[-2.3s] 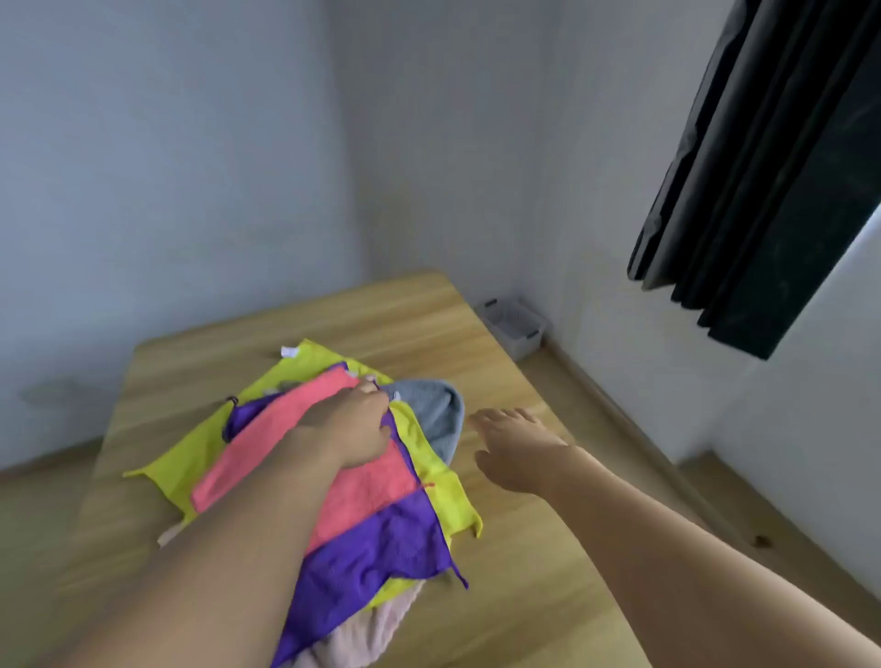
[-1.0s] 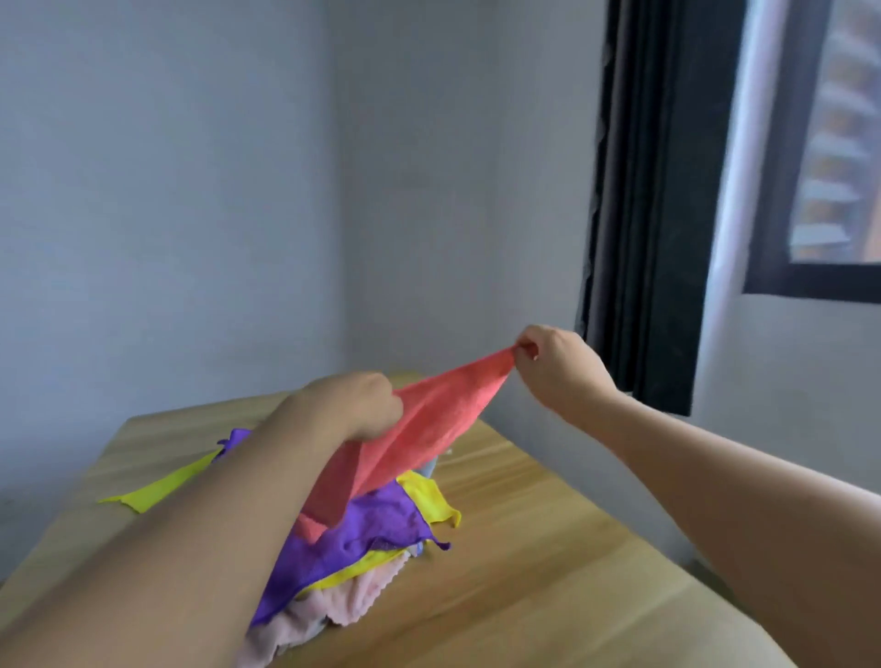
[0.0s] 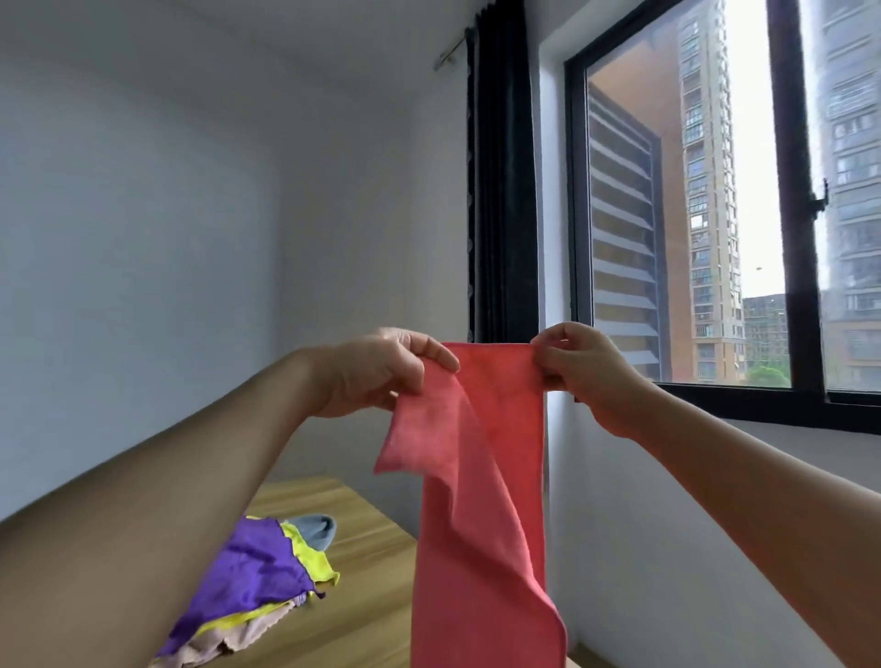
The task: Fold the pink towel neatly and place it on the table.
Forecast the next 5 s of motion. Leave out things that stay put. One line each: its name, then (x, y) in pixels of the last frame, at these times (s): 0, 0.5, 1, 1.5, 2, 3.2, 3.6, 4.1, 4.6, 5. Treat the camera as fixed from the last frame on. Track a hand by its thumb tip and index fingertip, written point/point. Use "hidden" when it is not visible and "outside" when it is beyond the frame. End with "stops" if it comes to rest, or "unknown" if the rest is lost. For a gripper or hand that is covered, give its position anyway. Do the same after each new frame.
pink towel: (482, 503) (487, 499) (394, 521) (430, 544) (403, 556) outside outside outside outside outside
left hand: (413, 391)/(457, 377) (461, 346)/(447, 375) (429, 351)/(393, 364) (380, 382)/(370, 400) (381, 416)/(369, 399) outside outside outside (384, 603)/(378, 599) (394, 611)/(396, 612)
right hand: (540, 354)/(534, 348) (549, 356)/(521, 360) (459, 392)/(471, 383) (485, 403)/(491, 406) (467, 423)/(459, 411) outside outside outside (422, 616)/(427, 614) (419, 609)/(419, 611)

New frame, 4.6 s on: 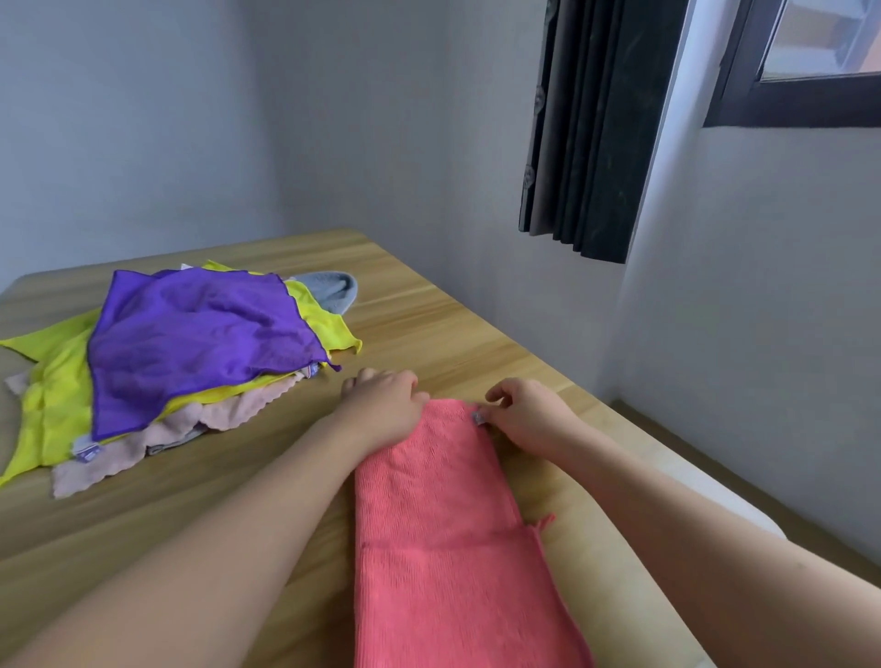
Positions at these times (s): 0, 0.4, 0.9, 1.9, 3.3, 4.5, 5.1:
pink towel: (447, 537) (441, 522) (458, 505) (457, 507) (479, 522) (477, 459) (476, 460)
left hand: (423, 386)/(415, 378) (438, 398)/(440, 399) (443, 390)/(451, 386) (442, 381)/(429, 384) (482, 537)/(458, 510) (435, 381)/(435, 387) (427, 389)/(427, 383)
right hand: (478, 405)/(484, 401) (473, 394)/(473, 397) (491, 386)/(478, 387) (484, 390)/(495, 385) (501, 415)/(486, 403) (513, 391)/(520, 398) (506, 390)/(497, 391)

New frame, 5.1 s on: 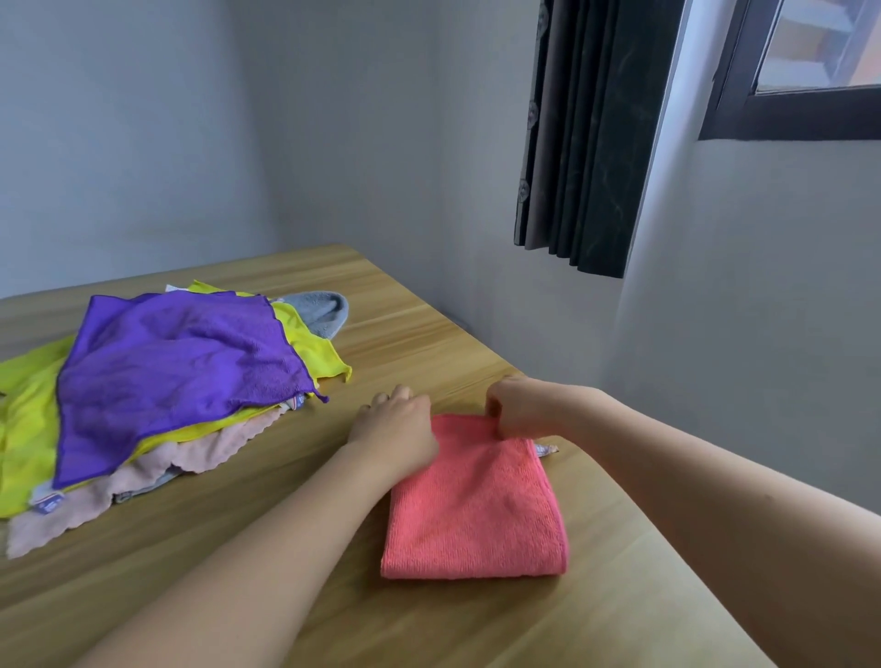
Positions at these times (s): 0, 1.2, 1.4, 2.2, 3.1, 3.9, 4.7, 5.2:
pink towel: (474, 501) (472, 485) (456, 350) (475, 644) (455, 605) (453, 563) (459, 490) (466, 421)
left hand: (420, 424)/(420, 415) (346, 441)/(349, 459) (304, 320)/(323, 316) outside (400, 645)/(392, 656) (381, 560)/(375, 527) (452, 533)/(443, 477) (467, 436)/(445, 400)
right hand: (504, 423)/(495, 423) (581, 412)/(580, 432) (549, 342)/(578, 358) outside outside (529, 579)/(503, 518) (489, 505)/(485, 475) (503, 413)/(501, 382)

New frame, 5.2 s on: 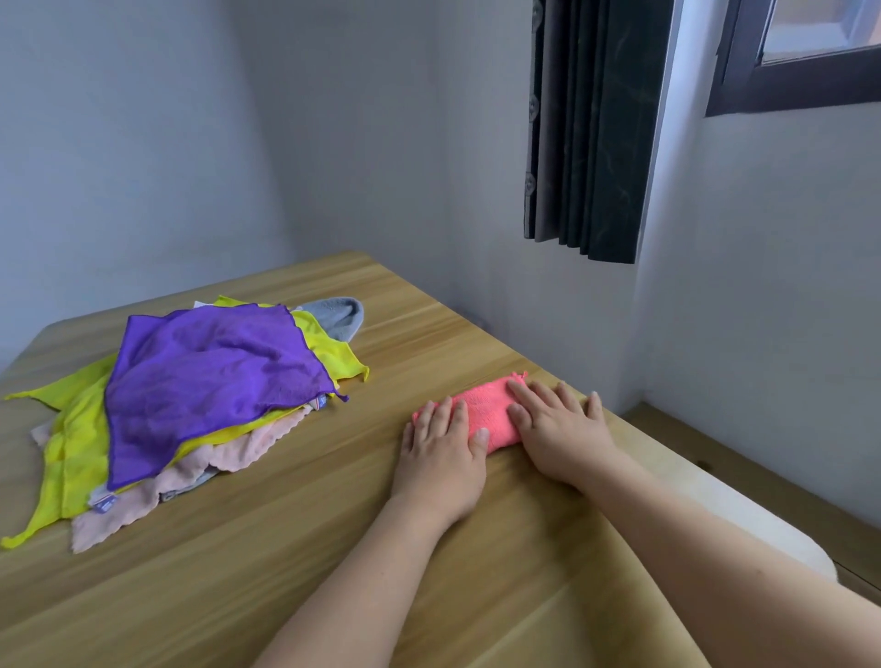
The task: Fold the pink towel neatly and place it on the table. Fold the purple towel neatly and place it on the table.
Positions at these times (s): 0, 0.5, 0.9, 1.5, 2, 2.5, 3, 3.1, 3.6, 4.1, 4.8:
pink towel: (482, 413) (487, 386) (477, 388) (510, 380) stops
purple towel: (209, 377) (209, 377) (209, 377) (209, 377) (206, 376) (168, 336) (275, 403) (313, 395) (353, 469) (299, 561) (350, 524)
left hand: (480, 426)/(458, 393) (485, 391)/(465, 364) (402, 408)/(383, 378) (225, 445)/(224, 429) (227, 446)/(222, 433) (152, 355)/(153, 354) (53, 143)/(111, 134) (4, 106)/(98, 87) unknown
right hand: (514, 402)/(511, 373) (527, 370)/(528, 354) (486, 390)/(489, 358) (319, 430)/(320, 389) (327, 393)/(320, 383) (294, 302)/(288, 308) (408, 186)/(361, 192) (453, 161)/(393, 155) outside unknown

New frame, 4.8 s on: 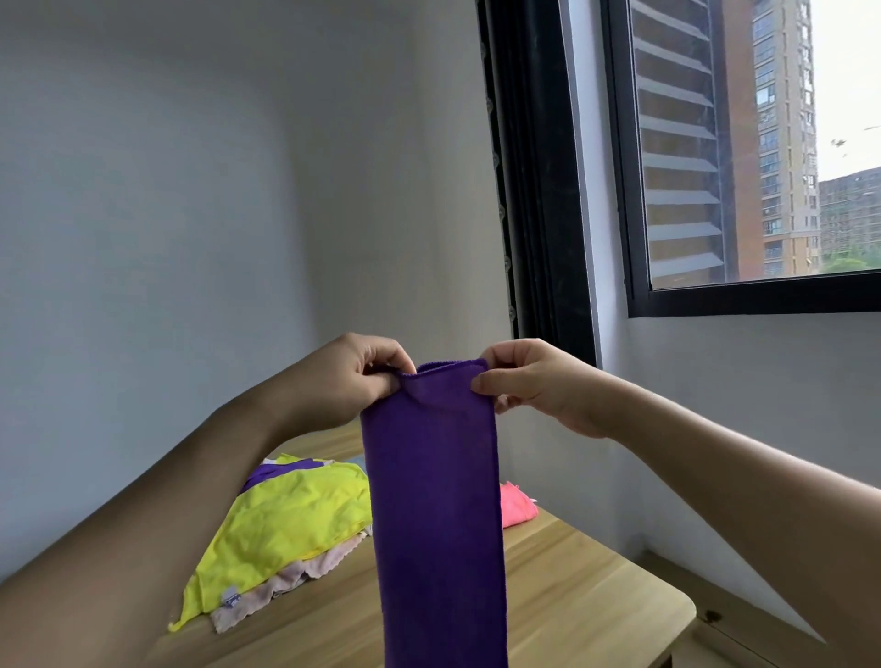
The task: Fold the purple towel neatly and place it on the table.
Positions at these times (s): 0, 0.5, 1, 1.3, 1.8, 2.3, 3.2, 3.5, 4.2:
purple towel: (438, 516) (506, 516) (514, 503) (499, 497) (498, 516) (454, 438) outside outside outside
left hand: (394, 377)/(417, 384) (458, 394)/(469, 392) (439, 380)/(409, 399) (427, 345)/(396, 374) (410, 385)/(408, 386) (392, 331)/(397, 326) outside (419, 623)/(419, 629) (416, 585)/(424, 574)
right hand: (469, 388)/(469, 392) (527, 378)/(523, 369) (535, 370)/(524, 357) (527, 348)/(521, 353) (504, 355)/(498, 355) (494, 326)/(496, 321) outside/(547, 667) (496, 598)/(497, 591) (477, 574)/(465, 554)

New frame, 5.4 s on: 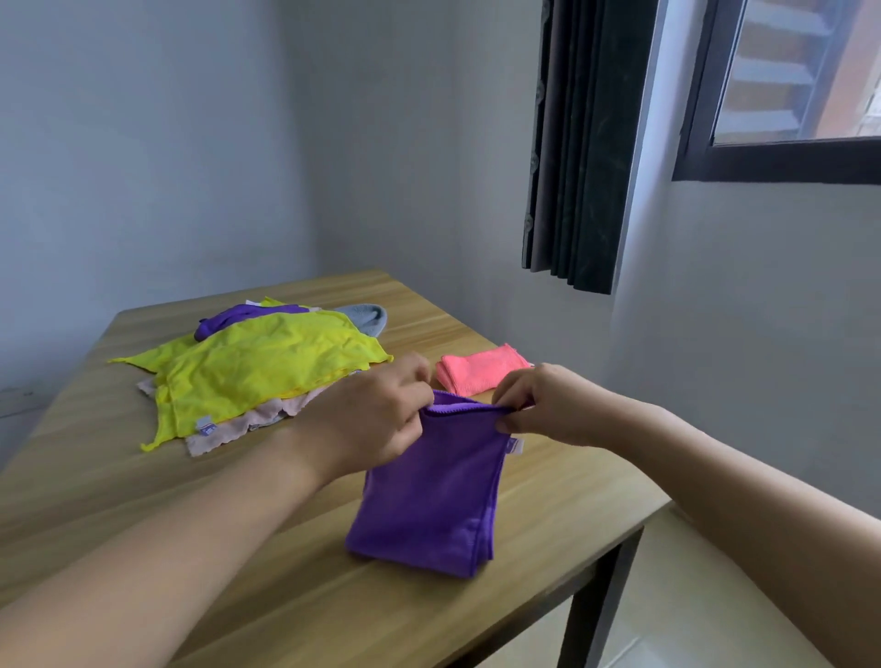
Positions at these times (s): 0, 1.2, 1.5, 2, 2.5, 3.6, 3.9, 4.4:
purple towel: (434, 485) (470, 427) (468, 441) (479, 467) (484, 502) (472, 521) (472, 502) (473, 503)
left hand: (412, 409)/(415, 413) (425, 312)/(460, 322) (418, 310)/(453, 327) (428, 342)/(429, 354) (423, 366)/(435, 401) (440, 561)/(441, 551) (428, 466)/(431, 486) (424, 470)/(412, 461)
right hand: (498, 426)/(491, 424) (552, 345)/(544, 350) (520, 331)/(515, 362) (523, 397)/(555, 393) (536, 416)/(534, 413) (525, 547)/(527, 537) (497, 478)/(507, 484) (500, 470)/(521, 471)

